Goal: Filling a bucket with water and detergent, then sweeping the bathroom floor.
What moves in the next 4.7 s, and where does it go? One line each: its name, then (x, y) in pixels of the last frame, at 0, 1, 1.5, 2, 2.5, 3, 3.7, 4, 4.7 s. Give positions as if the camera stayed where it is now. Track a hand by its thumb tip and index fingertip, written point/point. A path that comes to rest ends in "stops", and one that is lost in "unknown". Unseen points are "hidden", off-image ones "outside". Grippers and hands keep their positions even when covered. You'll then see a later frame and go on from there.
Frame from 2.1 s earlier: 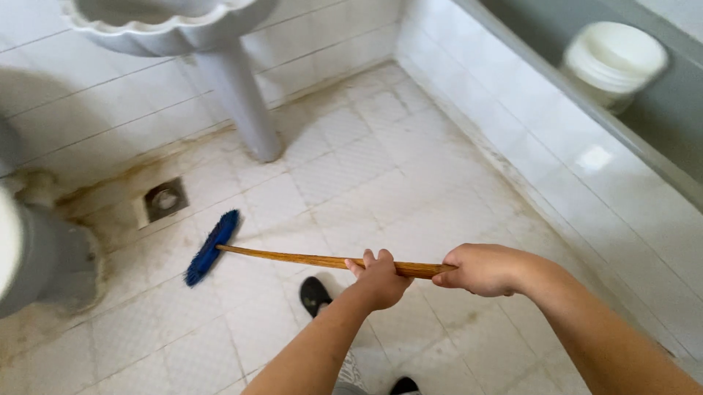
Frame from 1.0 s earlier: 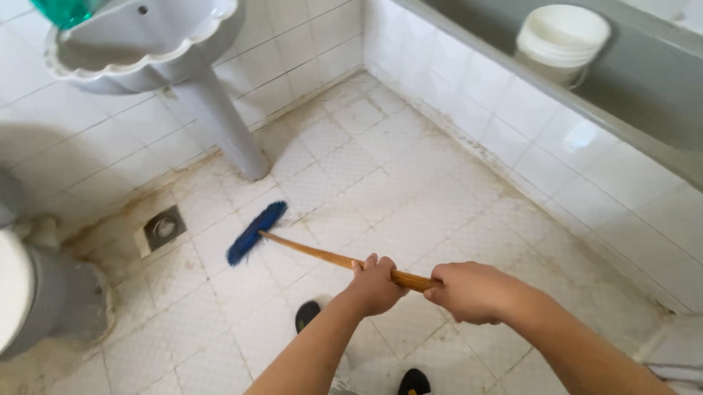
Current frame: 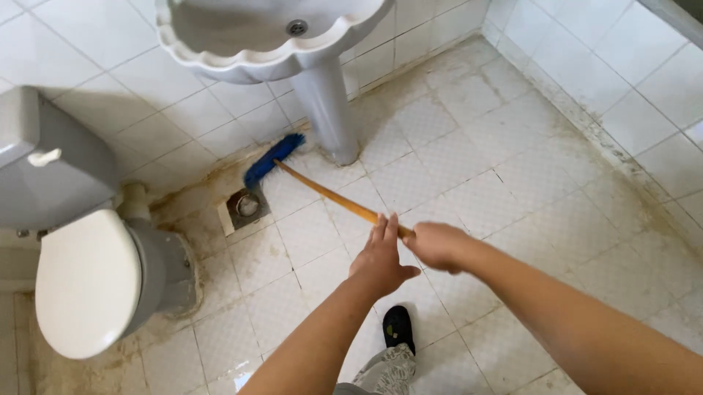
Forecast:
blue broom with wooden handle: (332, 195) (392, 255) (576, 382) outside (559, 245) (497, 132) (492, 110) (525, 144) outside
left hand: (416, 275)/(391, 213) (471, 301)/(445, 271) outside outside (595, 315)/(585, 280) (517, 191)/(515, 166) (523, 175)/(512, 142) (559, 205)/(540, 168) outside
right hand: (406, 237)/(422, 254) (519, 334)/(540, 358) outside outside outside/(677, 347) (570, 194)/(559, 186) (557, 165)/(552, 156) (623, 209)/(605, 199) outside

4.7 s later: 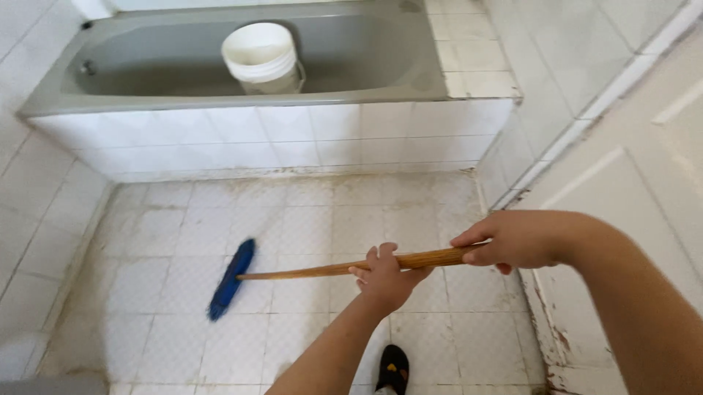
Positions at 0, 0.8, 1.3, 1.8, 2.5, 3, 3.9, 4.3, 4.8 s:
blue broom with wooden handle: (335, 270) (408, 222) (417, 191) (424, 193) (442, 164) (521, 80) (594, 45) (603, 37) (612, 35)
left hand: (432, 268)/(393, 247) (522, 218)/(489, 218) (420, 190)/(405, 190) (386, 194)/(377, 192) (407, 165)/(395, 164) (517, 94)/(504, 100) (594, 37)/(572, 45) (591, 43)/(571, 47) (615, 31)/(594, 40)
right hand: (461, 263)/(454, 253) (551, 161)/(534, 145) (435, 164)/(448, 170) (377, 158)/(388, 159) (419, 111)/(418, 124) (536, 19)/(540, 27) outside outside outside

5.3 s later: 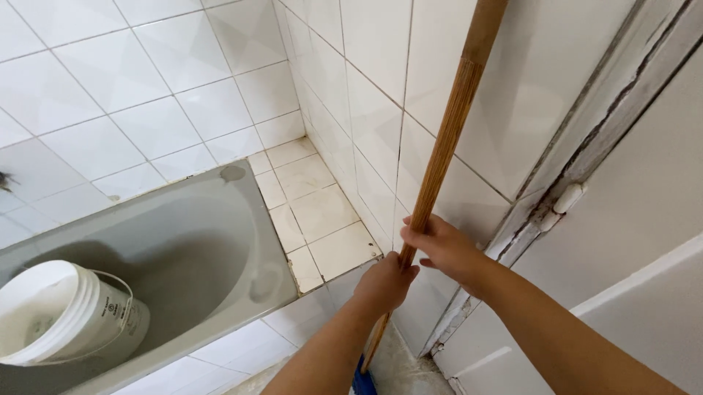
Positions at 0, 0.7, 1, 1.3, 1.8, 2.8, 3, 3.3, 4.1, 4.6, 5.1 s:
blue broom with wooden handle: (420, 219) (384, 281) (384, 281) (384, 281) (384, 281) hidden hidden hidden hidden hidden hidden
left hand: (417, 269)/(400, 272) (357, 333)/(342, 321) outside outside outside outside outside outside outside outside outside
right hand: (404, 229)/(404, 227) (363, 318)/(380, 317) (324, 382)/(332, 383) outside outside outside outside outside outside outside outside

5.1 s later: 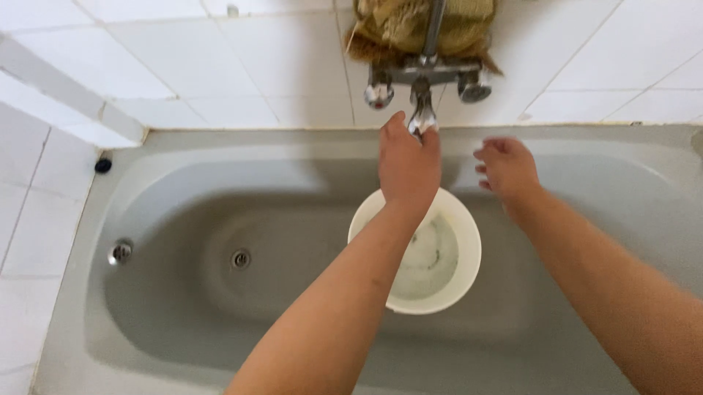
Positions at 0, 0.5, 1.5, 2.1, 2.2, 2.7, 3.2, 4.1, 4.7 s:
chrome tap knob: (473, 89) (479, 120) (493, 118) (483, 121) (486, 122) (484, 117) (485, 118) (478, 118) (479, 115)
left hand: (431, 125)/(403, 111) (452, 144)/(420, 109) (448, 142)/(420, 108) (451, 140)/(423, 110) (459, 134)/(422, 110) (449, 141)/(421, 109) (453, 146)/(422, 112) (446, 145)/(422, 116) (439, 145)/(418, 115)
right hand: (479, 151)/(481, 146) (463, 122)/(481, 95) (481, 102)/(515, 104) (489, 106)/(467, 130) (503, 106)/(463, 130) (464, 116)/(511, 86) (476, 98)/(478, 111) (459, 117)/(498, 113) (458, 118)/(476, 126)

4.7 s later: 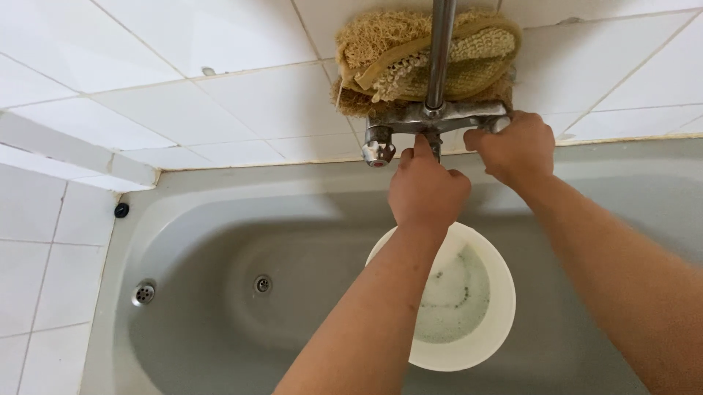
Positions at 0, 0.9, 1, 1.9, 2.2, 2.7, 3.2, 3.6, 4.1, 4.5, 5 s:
chrome tap knob: (495, 125) hidden hidden (516, 22) stops
left hand: (446, 177)/(418, 139) (430, 177)/(405, 159) (398, 229)/(372, 206) (395, 309)/(405, 309) outside/(471, 358) outside unknown
right hand: (468, 139)/(492, 144) (451, 198)/(464, 193) (451, 254)/(451, 251) (626, 301)/(543, 310) outside unknown

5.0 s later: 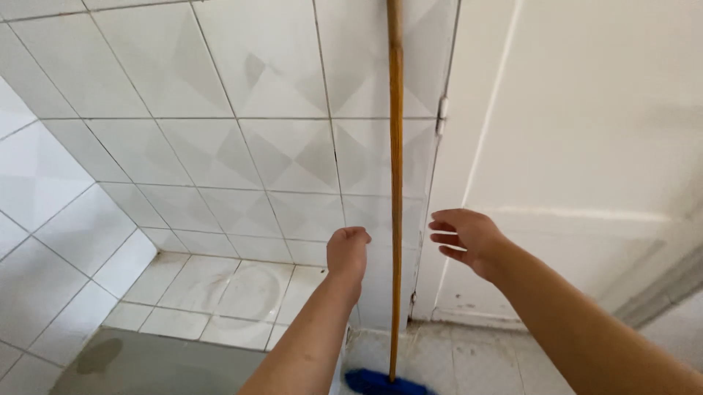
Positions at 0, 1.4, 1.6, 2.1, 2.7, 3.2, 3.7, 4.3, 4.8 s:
blue broom with wooden handle: (397, 192) (363, 200) (368, 207) (367, 281) outside outside outside outside outside
left hand: (366, 238)/(364, 234) (379, 254)/(370, 259) (383, 265)/(375, 271) (380, 368)/(385, 392) outside outside outside outside outside
right hand: (438, 215)/(435, 220) (341, 175)/(364, 180) (342, 172)/(366, 174) (320, 177)/(330, 181) outside outside outside (295, 391)/(327, 367) (260, 393)/(303, 380)

